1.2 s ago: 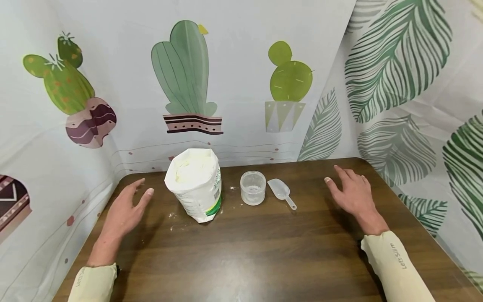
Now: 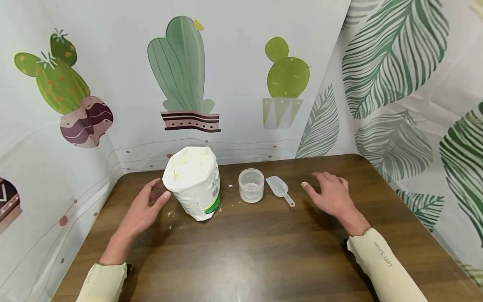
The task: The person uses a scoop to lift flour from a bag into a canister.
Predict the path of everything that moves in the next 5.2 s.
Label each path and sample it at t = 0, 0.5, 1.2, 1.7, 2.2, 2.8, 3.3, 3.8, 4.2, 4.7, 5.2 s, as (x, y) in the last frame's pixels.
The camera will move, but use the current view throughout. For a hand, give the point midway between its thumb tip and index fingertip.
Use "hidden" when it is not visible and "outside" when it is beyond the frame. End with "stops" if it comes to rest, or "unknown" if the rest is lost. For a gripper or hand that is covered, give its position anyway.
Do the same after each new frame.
translucent plastic scoop: (280, 189) (280, 189) (280, 189) (279, 189) (279, 188) (279, 188) (283, 181) (285, 170) (282, 165) (276, 162) (268, 160)
left hand: (164, 186) (172, 188) (180, 187) (185, 182) (188, 179) stops
right hand: (311, 179) (300, 185) (292, 194) (289, 198) (289, 197) (293, 196) (296, 187) (300, 177) (298, 171) (292, 164) (285, 161)

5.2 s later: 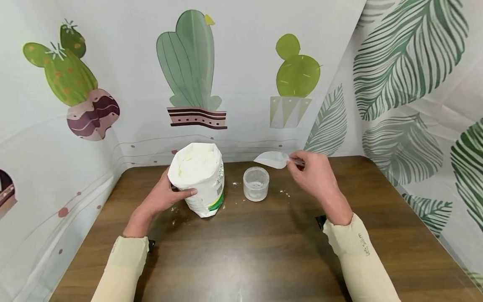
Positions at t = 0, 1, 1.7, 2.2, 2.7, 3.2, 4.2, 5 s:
translucent plastic scoop: (275, 159) (255, 157) (247, 158) (238, 157) (235, 157) (231, 158) (224, 161) (217, 161)
right hand: (292, 161) (272, 156) (263, 158) (253, 156) (249, 155) (243, 155) (234, 155) (227, 157)

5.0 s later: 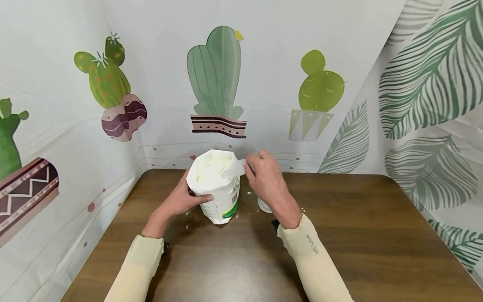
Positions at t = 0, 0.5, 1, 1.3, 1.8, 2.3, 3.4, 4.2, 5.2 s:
translucent plastic scoop: (236, 169) (232, 168) (229, 169) (228, 169) (225, 171) (224, 171) (225, 171) (228, 167) (234, 162)
right hand: (246, 165) (242, 166) (239, 168) (236, 168) (234, 169) (233, 169) (234, 164) (241, 160) (248, 158)

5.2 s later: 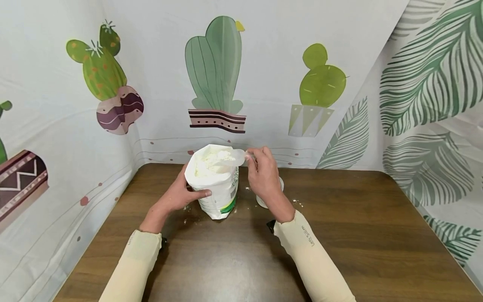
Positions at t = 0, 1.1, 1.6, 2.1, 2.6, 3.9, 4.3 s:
translucent plastic scoop: (233, 158) (254, 158) (264, 159) (274, 160) (282, 159) (287, 169) (286, 172)
right hand: (248, 154) (270, 156) (282, 157) (292, 158) (301, 157) (303, 163) (301, 165)

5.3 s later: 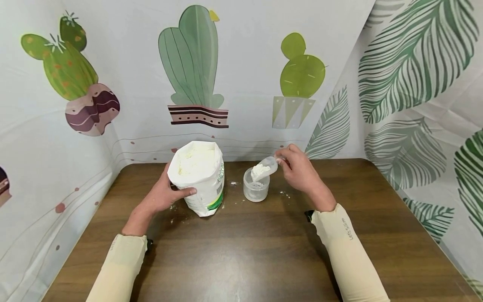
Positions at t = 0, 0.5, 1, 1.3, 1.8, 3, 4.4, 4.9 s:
translucent plastic scoop: (266, 168) (265, 169) (264, 170) (265, 169) (268, 168) (271, 162) (264, 158) (256, 154)
right hand: (278, 159) (276, 161) (274, 162) (274, 162) (276, 160) (284, 154) (278, 151) (271, 147)

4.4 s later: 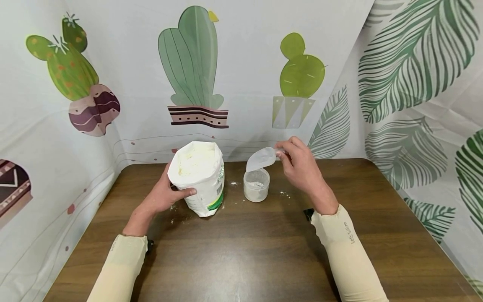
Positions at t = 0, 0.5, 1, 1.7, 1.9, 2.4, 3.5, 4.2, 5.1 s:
translucent plastic scoop: (263, 158) (255, 154) (247, 151) (237, 151) (233, 152) (227, 152) (216, 154) (211, 156) (208, 159)
right hand: (278, 150) (270, 147) (261, 146) (249, 148) (246, 148) (240, 148) (225, 149) (219, 152) (215, 156)

